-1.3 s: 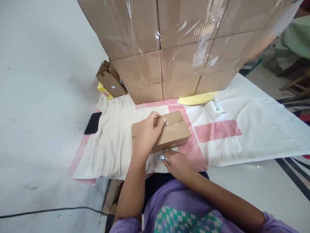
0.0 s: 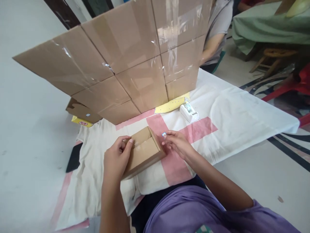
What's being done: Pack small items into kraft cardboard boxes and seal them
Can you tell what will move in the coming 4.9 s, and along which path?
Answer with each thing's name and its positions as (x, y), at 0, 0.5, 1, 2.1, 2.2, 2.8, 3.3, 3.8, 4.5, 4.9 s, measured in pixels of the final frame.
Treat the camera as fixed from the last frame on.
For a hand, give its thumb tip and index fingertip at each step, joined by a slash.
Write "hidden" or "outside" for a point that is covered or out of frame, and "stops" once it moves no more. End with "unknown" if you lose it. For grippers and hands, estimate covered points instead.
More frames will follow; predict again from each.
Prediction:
right hand: (162, 136)/(165, 136) (160, 137)/(160, 140) (157, 139)/(160, 141) (156, 140)/(154, 130) (156, 140)/(154, 131) (156, 139)/(152, 132) (156, 140)/(152, 132) (156, 140)/(152, 132) (156, 140)/(153, 132) (158, 142)/(156, 134)

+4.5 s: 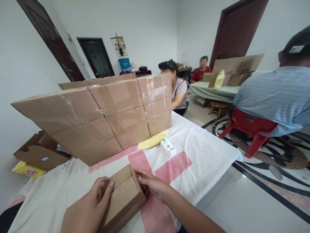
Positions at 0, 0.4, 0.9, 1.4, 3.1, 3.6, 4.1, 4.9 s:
kraft cardboard box: (122, 198) (123, 198) (124, 197) (125, 196) (187, 181) (180, 116) (159, 114) hidden
kraft cardboard box: (41, 153) (41, 153) (41, 153) (41, 153) (41, 153) (41, 153) (41, 153) (34, 151)
yellow product carton: (29, 171) (29, 171) (29, 171) (29, 171) (29, 171) (29, 171) (29, 171) (17, 161)
right hand: (136, 180)/(133, 171) (138, 182)/(137, 172) (142, 184)/(135, 182) (143, 184)/(135, 184) (196, 206)/(196, 168) (178, 121)/(190, 114) (146, 140)/(146, 135) (42, 159)/(41, 147)

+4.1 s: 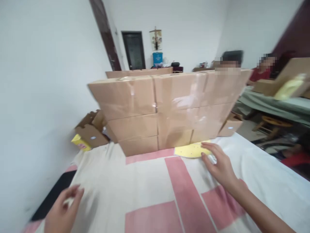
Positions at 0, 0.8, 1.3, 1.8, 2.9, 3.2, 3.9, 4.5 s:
kraft cardboard box: (92, 131) (86, 130) (90, 215) (192, 218) (196, 231) (191, 224) (183, 216) (185, 217)
yellow product carton: (80, 143) (71, 134) (62, 201) (144, 182) outside (189, 211) (181, 209) (186, 215)
right hand: (202, 154)/(201, 147) (92, 139)/(93, 128) outside outside outside outside (232, 231)/outside outside

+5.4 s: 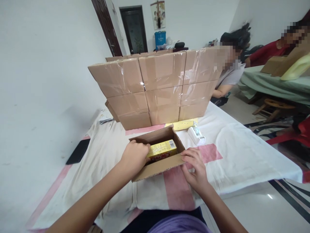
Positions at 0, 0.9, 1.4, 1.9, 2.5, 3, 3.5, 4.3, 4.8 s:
kraft cardboard box: (157, 153) (158, 152) (158, 151) (158, 151) (162, 147) (162, 148) (161, 146) stops
yellow product carton: (161, 151) (155, 149) (155, 149) hidden hidden hidden hidden hidden hidden
left hand: (147, 156)/(146, 153) (126, 179)/(132, 153) (138, 155)/(131, 138) (157, 158)/(156, 143) (157, 156)/(164, 140) stops
right hand: (185, 162)/(181, 162) (180, 154)/(180, 144) (177, 149)/(182, 135) (199, 142)/(198, 138) (202, 135)/(202, 138) (199, 136)/(201, 139) unknown

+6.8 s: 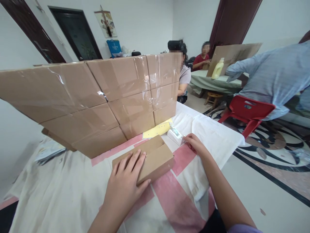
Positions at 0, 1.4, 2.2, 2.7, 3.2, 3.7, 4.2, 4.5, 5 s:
right hand: (183, 137)/(187, 139) (183, 136)/(186, 138) (181, 136)/(186, 138) (182, 137)/(190, 142) (183, 137)/(185, 143) (183, 138)/(186, 143) (182, 140)/(184, 144) stops

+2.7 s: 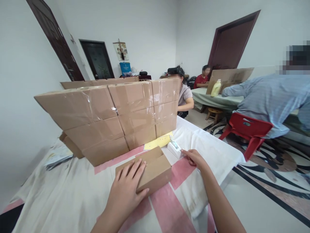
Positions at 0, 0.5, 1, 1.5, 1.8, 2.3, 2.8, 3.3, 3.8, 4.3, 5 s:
kraft cardboard box: (145, 172) (144, 172) (144, 172) (145, 173) (145, 172) (144, 173) (141, 173) stops
strip of clear tape: hidden hidden hidden hidden hidden (180, 158) (166, 162) (150, 159) stops
right hand: (181, 149)/(188, 156) (181, 150)/(183, 156) (181, 151)/(184, 156) (181, 153)/(183, 157) (181, 153)/(183, 156) (180, 155)/(182, 157) (166, 158)/(168, 162) (148, 167)/(146, 156) (147, 163)/(150, 144) (145, 162)/(152, 145) (145, 164)/(151, 148)

